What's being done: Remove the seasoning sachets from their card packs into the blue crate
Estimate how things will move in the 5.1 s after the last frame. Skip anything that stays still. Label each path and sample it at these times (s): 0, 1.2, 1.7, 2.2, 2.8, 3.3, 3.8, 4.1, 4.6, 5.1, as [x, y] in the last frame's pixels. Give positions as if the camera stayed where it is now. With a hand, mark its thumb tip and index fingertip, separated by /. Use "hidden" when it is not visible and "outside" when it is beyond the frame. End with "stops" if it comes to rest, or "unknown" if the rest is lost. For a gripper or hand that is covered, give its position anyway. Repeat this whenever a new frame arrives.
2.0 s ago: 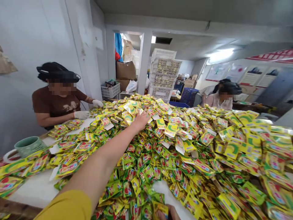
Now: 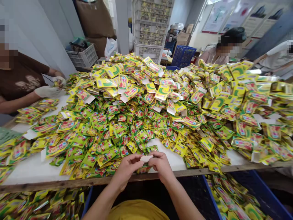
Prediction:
yellow card pack: hidden hidden hidden hidden [152, 150] [147, 160] [146, 157] [143, 163] [144, 161] [145, 163]
green seasoning sachet: hidden hidden [180, 149] [197, 155] [160, 154] [155, 147] [146, 153] [144, 152] [151, 149] [159, 147]
right hand: [146, 161]/[147, 159] [167, 133]/[165, 129] [178, 149]/[179, 144] [197, 151]/[206, 144] [156, 156]/[156, 153] [154, 149]/[154, 145] [147, 157]/[144, 156] [146, 155]/[143, 152] [146, 163]/[140, 160] [155, 147]/[156, 143]

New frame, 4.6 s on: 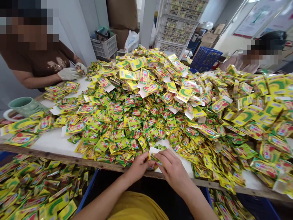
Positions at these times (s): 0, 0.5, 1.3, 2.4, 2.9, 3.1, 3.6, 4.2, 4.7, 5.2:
green seasoning sachet: [165, 149] [173, 149] [171, 151] [163, 160] [164, 160] [163, 160] [159, 161] [161, 155] [162, 161] hidden
left hand: [156, 162]/[156, 160] [157, 164]/[160, 158] [158, 163]/[161, 158] [158, 162]/[155, 167] [158, 164]/[157, 167] [159, 166]/[158, 164] [162, 167]/[162, 159] [163, 161]/[163, 149] [164, 170]/[164, 162] [161, 166]/[161, 159]
right hand: [158, 161]/[152, 157] [170, 149]/[170, 144] [167, 151]/[169, 145] [164, 161]/[161, 158] [166, 163]/[161, 160] [167, 168]/[156, 164] [165, 165]/[155, 156] [166, 160]/[156, 152] [167, 166]/[157, 163] [159, 162]/[157, 166]

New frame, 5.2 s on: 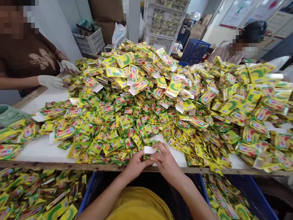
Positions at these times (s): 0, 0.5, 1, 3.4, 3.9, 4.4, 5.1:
yellow card pack: [149, 154] [155, 158] [150, 156] hidden hidden hidden hidden
yellow card pack: hidden hidden hidden hidden hidden [173, 120] [149, 150]
green seasoning sachet: hidden hidden hidden [165, 157] [162, 161] [179, 157] [161, 144]
left hand: [155, 161]/[155, 154] [150, 158]/[155, 153] [151, 156]/[154, 152] unknown
right hand: [153, 157]/[152, 162] [159, 157]/[157, 153] [154, 157]/[154, 155] [166, 156]/[166, 155] [167, 164]/[160, 156] [178, 158]/[179, 154] [161, 146]/[162, 141]

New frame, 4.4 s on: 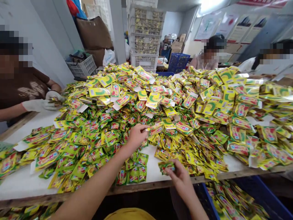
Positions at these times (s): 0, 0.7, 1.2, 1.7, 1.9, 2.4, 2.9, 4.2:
yellow card pack: [155, 129] [134, 164] [126, 169] [128, 166] [125, 167] [126, 169] [127, 165] [126, 174]
green seasoning sachet: [167, 167] [145, 156] [127, 162] hidden hidden hidden hidden hidden
left hand: [147, 132]/[151, 128] [139, 171]/[138, 155] [132, 173]/[134, 162] [132, 172]/[134, 165] [130, 174]/[132, 165] [127, 170]/[131, 160] [127, 161]/[128, 159] [127, 172]/[129, 167]
right hand: [165, 168]/[166, 164] [145, 158]/[146, 153] [133, 164]/[126, 160] [134, 163]/[128, 162] [129, 166]/[129, 172] [127, 169]/[125, 168] [129, 162]/[129, 160] [131, 170]/[128, 168]

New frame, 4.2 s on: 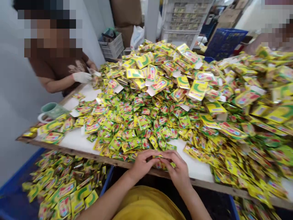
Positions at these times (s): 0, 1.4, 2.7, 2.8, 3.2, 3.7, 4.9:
yellow card pack: [159, 161] [171, 162] [160, 160] [140, 156] hidden hidden hidden
left hand: [160, 160]/[162, 156] [166, 158]/[170, 154] [159, 162]/[162, 150] [136, 154]/[135, 143] [48, 177]/[27, 186] [127, 127]/[114, 119] [155, 117]/[148, 108]
right hand: [165, 159]/[162, 157] [175, 158]/[173, 158] [173, 157]/[170, 156] [160, 148]/[158, 143] [123, 142]/[119, 132] [168, 135]/[169, 129] [185, 143]/[184, 130]

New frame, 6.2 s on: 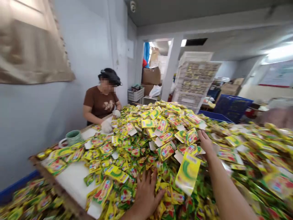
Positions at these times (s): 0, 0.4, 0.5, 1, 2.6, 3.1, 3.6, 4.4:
bunch of yellow card packs: hidden [138, 142] [133, 142] [148, 138] [161, 142] [148, 145] [134, 147] [131, 160]
yellow card pack: hidden hidden hidden hidden hidden hidden [126, 208] outside
left hand: [162, 190]/[156, 170] [158, 188]/[151, 165] [158, 187]/[151, 165] [149, 166]/[149, 168] [166, 164]/[156, 149] unknown

